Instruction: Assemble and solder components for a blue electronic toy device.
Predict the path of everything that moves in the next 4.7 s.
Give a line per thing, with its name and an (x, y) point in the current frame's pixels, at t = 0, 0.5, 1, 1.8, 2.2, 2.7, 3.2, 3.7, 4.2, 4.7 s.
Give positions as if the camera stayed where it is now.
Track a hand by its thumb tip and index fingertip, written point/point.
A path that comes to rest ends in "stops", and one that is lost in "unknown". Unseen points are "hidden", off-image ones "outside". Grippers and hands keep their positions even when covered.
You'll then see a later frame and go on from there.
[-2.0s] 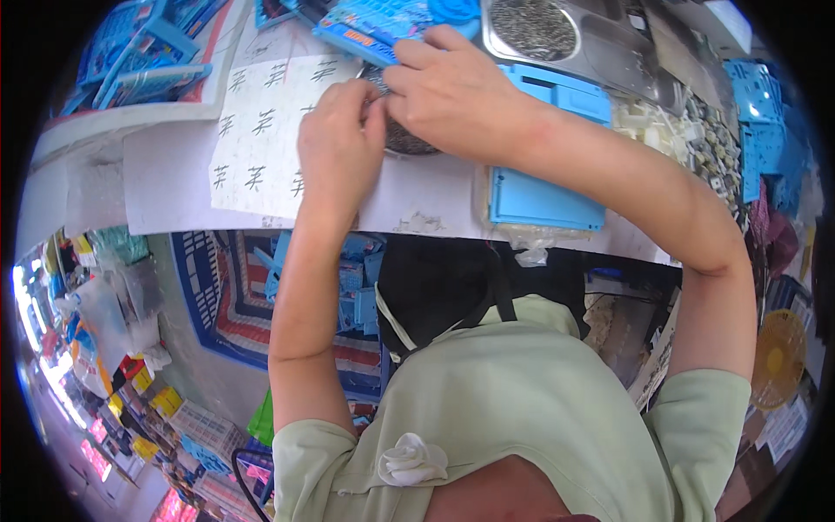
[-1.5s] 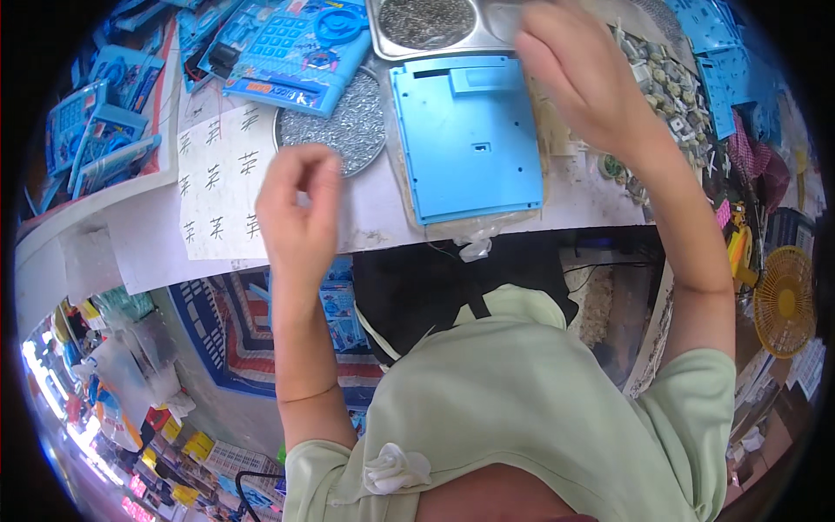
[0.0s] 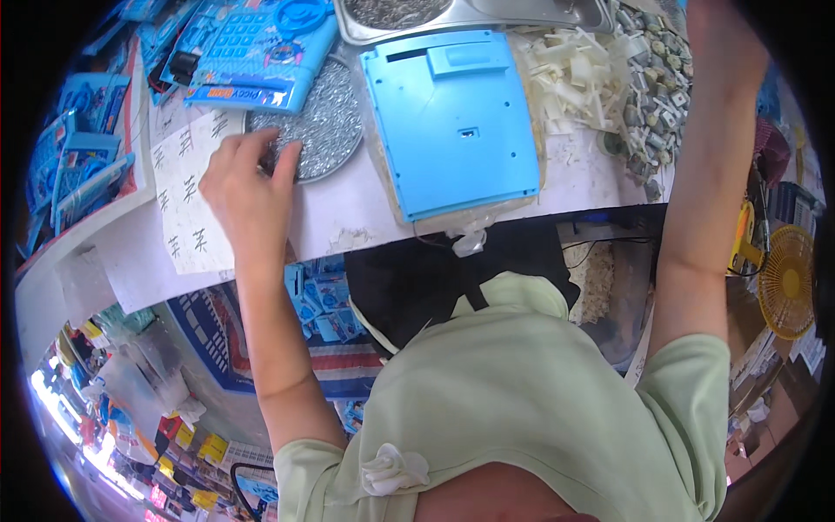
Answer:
gray electric screwdriver: hidden hidden (691, 75) (729, 285) (713, 248) (700, 248) (728, 291) (725, 329) (728, 325) (720, 305)
left hand: (288, 144)/(279, 137) (296, 119)/(280, 143) (411, 182)/(398, 177) (495, 218)/(484, 206) (478, 149)/(463, 148) (480, 152)/(465, 148) (528, 234)/(530, 246) (532, 211)/(552, 229) (531, 242)/(532, 227) (518, 292)/(509, 284)

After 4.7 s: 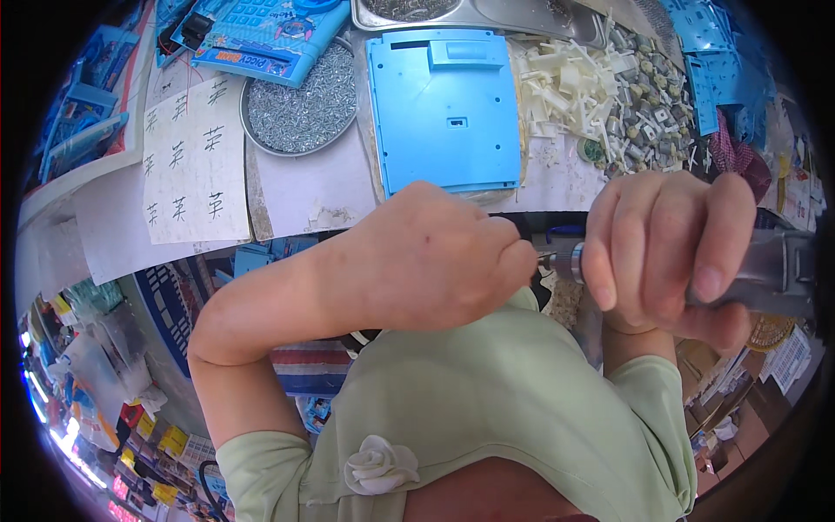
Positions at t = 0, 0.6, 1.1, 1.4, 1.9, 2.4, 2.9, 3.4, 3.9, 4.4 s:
gray electric screwdriver: (698, 268) (712, 268) (691, 239) (675, 237) (669, 199) (657, 110) (630, 88) (617, 91) (671, 57) outside
left hand: (494, 277)/(487, 266) (495, 246)/(499, 230) (461, 138)/(424, 139) (460, 143)/(425, 144) (464, 143)/(435, 140) (466, 149)/(441, 144) (463, 149)/(440, 142) (463, 151)/(456, 137) (458, 147)/(440, 140) (464, 150)/(440, 142)
right hand: (736, 365)/(715, 283) (731, 385)/(730, 305) (667, 286)/(654, 211) (617, 252)/(610, 203) (564, 214)/(578, 181) (549, 110)/(567, 91) (611, 150)/(547, 82) (583, 138)/(538, 89) (665, 60)/(604, 19) outside

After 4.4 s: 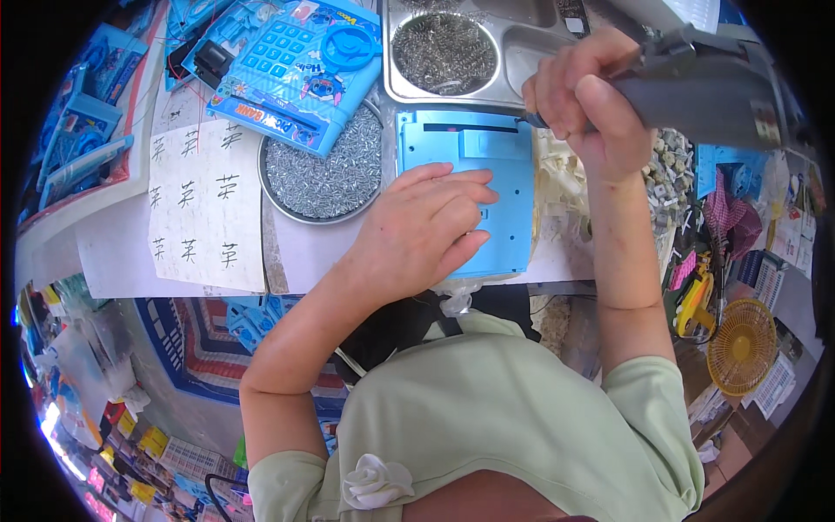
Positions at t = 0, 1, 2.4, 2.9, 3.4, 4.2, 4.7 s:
gray electric screwdriver: (672, 94) (530, 33) (327, 414) (341, 432) (433, 367) (400, 448) (430, 471)
left hand: (480, 235)/(460, 229) (332, 185)/(321, 179) (402, 225)/(385, 227) (402, 237)/(388, 239) (371, 227)/(355, 235) (405, 247)/(399, 246) (420, 263)/(440, 227)
right hand: (593, 87)/(579, 83) (505, 37)/(431, 20) (521, 427)/(424, 316) (481, 451)/(396, 345) (420, 355)/(399, 260) (456, 428)/(395, 334) (399, 419)/(415, 356)

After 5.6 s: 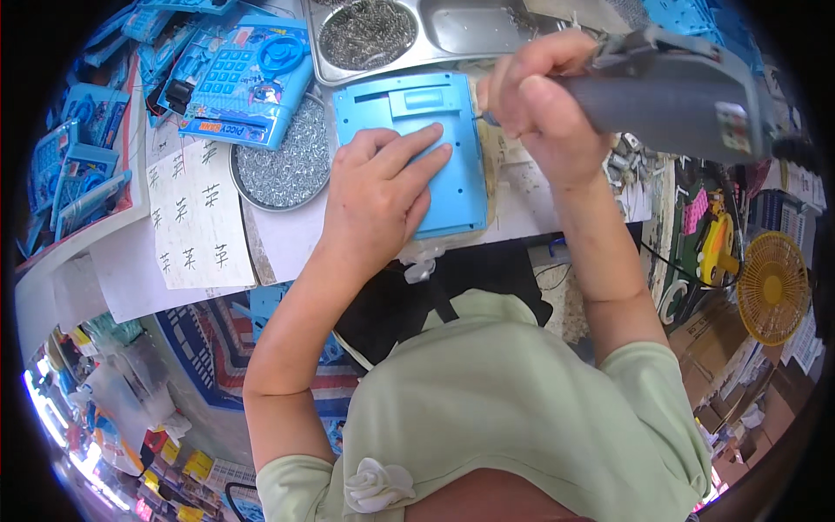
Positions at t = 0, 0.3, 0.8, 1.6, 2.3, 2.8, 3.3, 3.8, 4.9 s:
blue toy panel with plain back cover: (414, 155) (414, 155) (387, 178) hidden hidden hidden hidden hidden hidden
blue piggy bank keypad panel with circuit board: (248, 81) (248, 81) (248, 81) (248, 81) (347, 146) (418, 151) stops
gray electric screwdriver: (646, 102) (654, 192) (735, 195) hidden hidden hidden hidden hidden hidden
left hand: (414, 187)/(445, 151) (416, 182)/(446, 148) (345, 186)/(310, 162) (183, 205)/(200, 194) (238, 192)/(220, 156) (335, 184)/(343, 144) (405, 248)/(417, 219) (452, 259)/(461, 237) (393, 256)/(389, 241)
right hand: (553, 89)/(538, 77) (546, 170)/(543, 155) unknown

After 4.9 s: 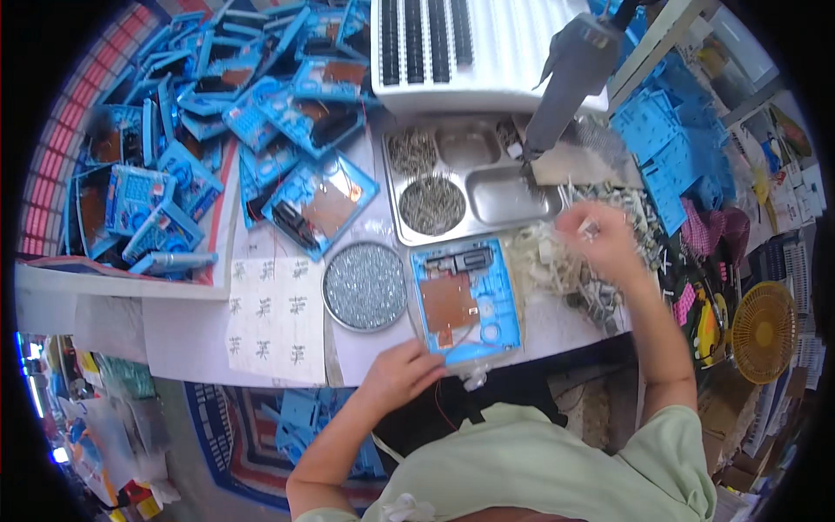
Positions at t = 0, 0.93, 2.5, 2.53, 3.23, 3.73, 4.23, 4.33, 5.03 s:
white plastic latch piece: hidden hidden (582, 211) (591, 205) (582, 268) (548, 286) (552, 338) stops
small metal springs: hidden hidden hidden hidden (508, 218) (512, 297) (521, 313) stops
left hand: (441, 373)/(440, 362) (443, 372)/(440, 359) (465, 328)/(467, 293) (474, 308)/(478, 276) (523, 227)/(519, 214) (507, 305)/(512, 288) (516, 321)/(517, 299) (516, 321)/(515, 303) (508, 320)/(507, 311)
right hand: (561, 231)/(560, 222) (617, 74)/(612, 67) (584, 224)/(582, 208) (591, 222)/(587, 204) (585, 275)/(585, 254) (551, 299)/(552, 271) (527, 311)/(530, 326) (529, 307)/(531, 324) (530, 303)/(524, 315)

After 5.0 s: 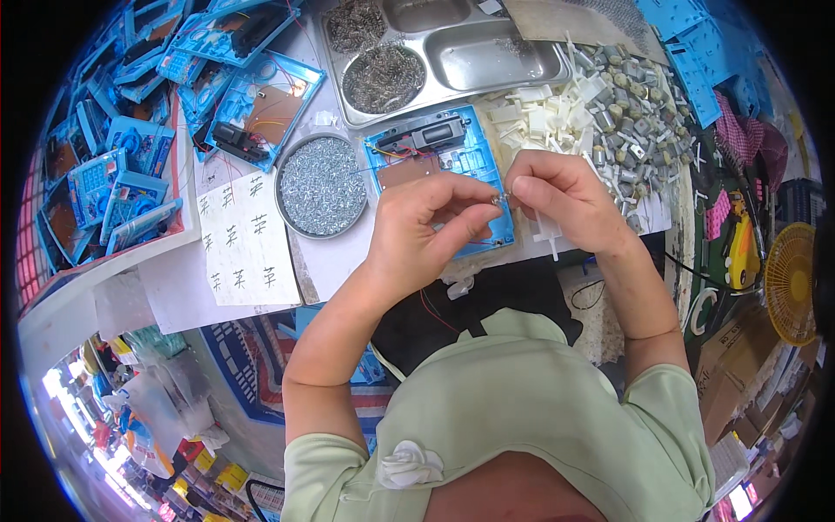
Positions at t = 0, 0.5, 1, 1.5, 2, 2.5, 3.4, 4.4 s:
white plastic latch piece: (548, 232) (536, 231) (535, 230) (542, 227) (549, 224) hidden hidden (523, 137)
small metal springs: (504, 197) (497, 193) (489, 190) (492, 186) (492, 190) (485, 180) (485, 171) (464, 118)
left hand: (488, 210)/(487, 198) (478, 200)/(484, 189) (478, 202)/(477, 191) (479, 188)/(487, 203) (487, 206)/(478, 191) (454, 172)/(476, 230) (463, 166)/(470, 212) (461, 125)/(466, 153)
right hand: (514, 187)/(510, 204) (510, 203)/(509, 188) (499, 191)/(506, 192) (510, 195)/(502, 173) (503, 173)/(518, 202) (501, 188)/(495, 167) (496, 177)/(492, 159) (474, 102)/(479, 116)

